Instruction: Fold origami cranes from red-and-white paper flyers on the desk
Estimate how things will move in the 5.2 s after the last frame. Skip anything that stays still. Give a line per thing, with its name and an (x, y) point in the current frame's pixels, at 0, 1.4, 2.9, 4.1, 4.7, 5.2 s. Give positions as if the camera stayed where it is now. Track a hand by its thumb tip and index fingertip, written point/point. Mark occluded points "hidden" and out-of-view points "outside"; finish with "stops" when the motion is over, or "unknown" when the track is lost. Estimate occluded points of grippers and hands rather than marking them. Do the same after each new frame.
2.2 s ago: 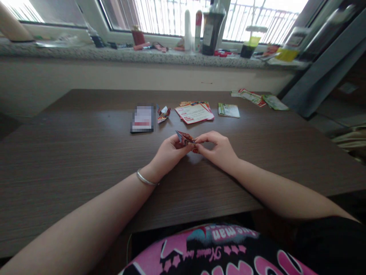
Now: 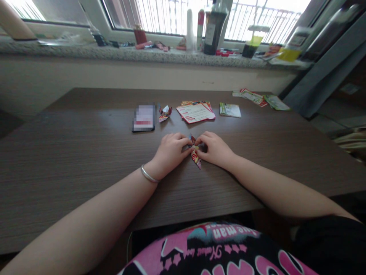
left hand: (194, 149)/(192, 146) (192, 150)/(192, 151) (191, 155)/(193, 152) (190, 157)/(194, 152) (193, 160)/(195, 153) (194, 155)/(193, 155)
right hand: (197, 151)/(195, 147) (197, 150)/(190, 145) (200, 151)/(199, 151) (199, 156)/(197, 155) (202, 153)/(200, 155) (203, 154)/(200, 153)

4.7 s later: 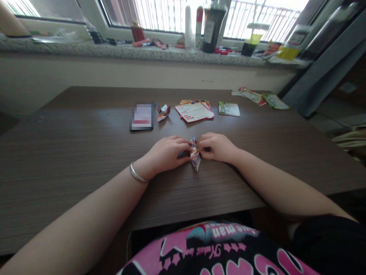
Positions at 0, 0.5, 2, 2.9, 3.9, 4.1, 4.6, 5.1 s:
left hand: (191, 159)/(193, 152) (193, 155)/(191, 154) (189, 152)/(189, 152) (191, 149)/(189, 150) (189, 154)/(196, 148) (191, 154)/(197, 148) (191, 154)/(198, 147) (190, 155)/(200, 149)
right hand: (201, 152)/(199, 154) (201, 154)/(199, 152) (196, 154)/(196, 151) (194, 147)/(195, 149) (197, 144)/(200, 147) (198, 144)/(202, 145) stops

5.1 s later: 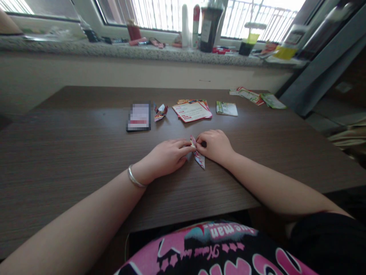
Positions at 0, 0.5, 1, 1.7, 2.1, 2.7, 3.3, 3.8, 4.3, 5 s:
red-and-white folded paper flyer: (197, 154) (198, 153) (197, 153) (192, 159) (192, 156) (190, 152) (190, 150) (193, 153) (196, 157) (189, 157)
left hand: (187, 156)/(197, 150) (186, 157)/(196, 150) (186, 156)/(194, 151) (189, 154)/(188, 146) (187, 155)/(184, 148) (187, 151)/(184, 151) (188, 152)/(188, 151) (188, 156)/(188, 156) (183, 152)/(189, 154) (182, 154)/(190, 148)
right hand: (197, 143)/(198, 146) (197, 146)/(198, 147) (196, 146)/(197, 142) (194, 148)/(190, 147) (192, 155)/(190, 151) (191, 153)/(191, 152) (194, 151)/(193, 151) (194, 159)/(192, 156) (198, 151)/(193, 152) (193, 156)/(192, 153)

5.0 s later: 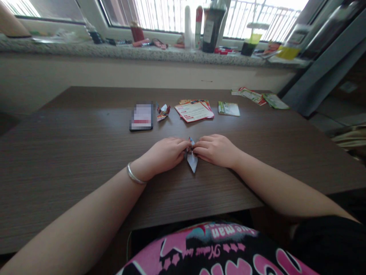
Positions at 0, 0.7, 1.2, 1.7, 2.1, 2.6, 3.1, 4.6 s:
red-and-white folded paper flyer: (192, 156) (191, 153) (192, 149) (192, 145) (191, 143) stops
left hand: (185, 153)/(193, 147) (185, 153)/(189, 151) (187, 152)/(191, 149) (189, 153)/(189, 150) (188, 151)/(186, 149) (188, 149)/(188, 147) stops
right hand: (196, 155)/(194, 153) (196, 153)/(196, 152) (196, 150)/(196, 150) (198, 150)/(196, 151) (196, 151)/(196, 150) (195, 149)/(196, 148) (194, 146)/(197, 149) (195, 143)/(198, 146)

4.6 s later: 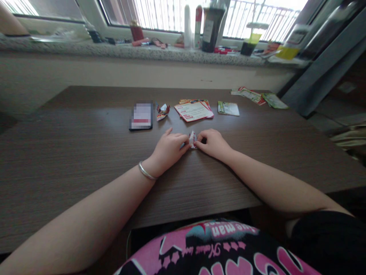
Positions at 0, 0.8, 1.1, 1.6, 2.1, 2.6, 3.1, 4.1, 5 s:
right hand: (195, 143)/(198, 145) (196, 143)/(199, 145) (198, 150)/(197, 149) (198, 151)/(196, 151) (195, 146)/(197, 148) (195, 145)/(199, 146) (195, 144)/(199, 146) (195, 145)/(197, 143) (196, 154)/(195, 149)

